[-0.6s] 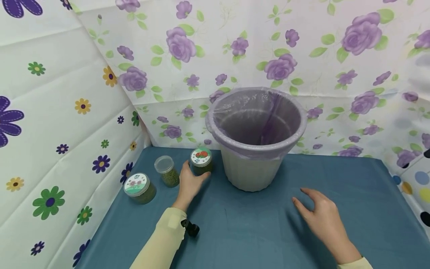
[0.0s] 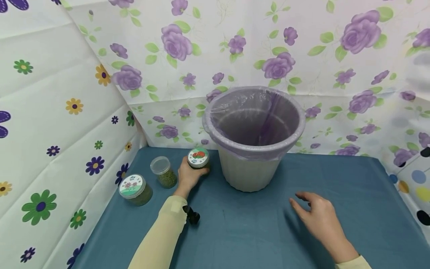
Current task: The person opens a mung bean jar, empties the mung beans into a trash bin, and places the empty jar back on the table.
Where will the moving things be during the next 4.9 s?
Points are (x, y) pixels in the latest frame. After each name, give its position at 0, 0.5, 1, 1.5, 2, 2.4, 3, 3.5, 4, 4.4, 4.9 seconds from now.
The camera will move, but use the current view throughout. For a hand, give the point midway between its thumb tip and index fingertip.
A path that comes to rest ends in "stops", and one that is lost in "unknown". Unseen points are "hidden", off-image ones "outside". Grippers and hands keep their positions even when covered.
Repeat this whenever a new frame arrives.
clear plastic mung bean jar: (200, 163) (197, 169) (210, 191) (246, 207) (258, 206) (259, 206) (259, 202) (257, 199) (257, 201) (254, 205) (252, 205)
jar lid with red and green picture: (198, 156) (196, 163) (210, 184) (252, 202) (265, 202) (268, 202) (271, 197) (268, 193) (268, 197) (267, 201) (264, 201)
left hand: (198, 161) (197, 167) (211, 188) (245, 204) (256, 206) (256, 202) (254, 199) (254, 197) (253, 199) (255, 204) (252, 204)
right hand: (286, 195) (286, 196) (290, 198) (277, 189) (259, 195) (257, 197) (260, 191) (262, 191) (260, 194) (260, 198) (259, 198)

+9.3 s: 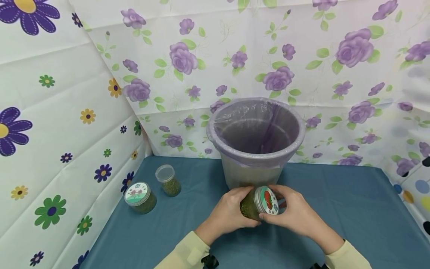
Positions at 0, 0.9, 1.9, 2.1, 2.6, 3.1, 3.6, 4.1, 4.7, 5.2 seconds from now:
clear plastic mung bean jar: (256, 203) (256, 204) (254, 205) (254, 205) (253, 206) (251, 204) (235, 200) (226, 197) (216, 193) (210, 190)
jar lid with red and green picture: (268, 201) (269, 201) (267, 202) (267, 202) (268, 203) (281, 193) (307, 181) (315, 185) (314, 189) (316, 190)
left hand: (254, 202) (255, 203) (253, 203) (253, 203) (254, 205) (249, 203) (234, 198) (225, 196) (216, 193) (210, 189)
right hand: (259, 198) (259, 197) (258, 198) (259, 199) (260, 199) (273, 188) (297, 178) (306, 180) (305, 184) (308, 185)

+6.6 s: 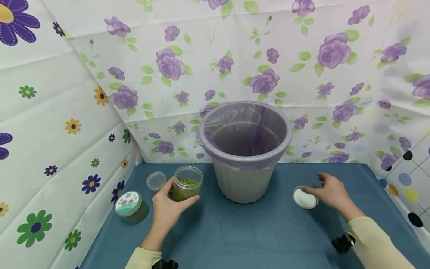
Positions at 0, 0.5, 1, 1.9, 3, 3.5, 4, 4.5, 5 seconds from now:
clear plastic mung bean jar: (187, 185) (176, 171) (177, 169) (171, 164) (185, 105) (209, 102) (218, 104) (220, 105) (222, 106)
left hand: (187, 184) (177, 171) (178, 170) (173, 164) (185, 109) (205, 105) (213, 105) stops
right hand: (304, 178) (305, 130) (288, 124) (286, 129) (289, 126) stops

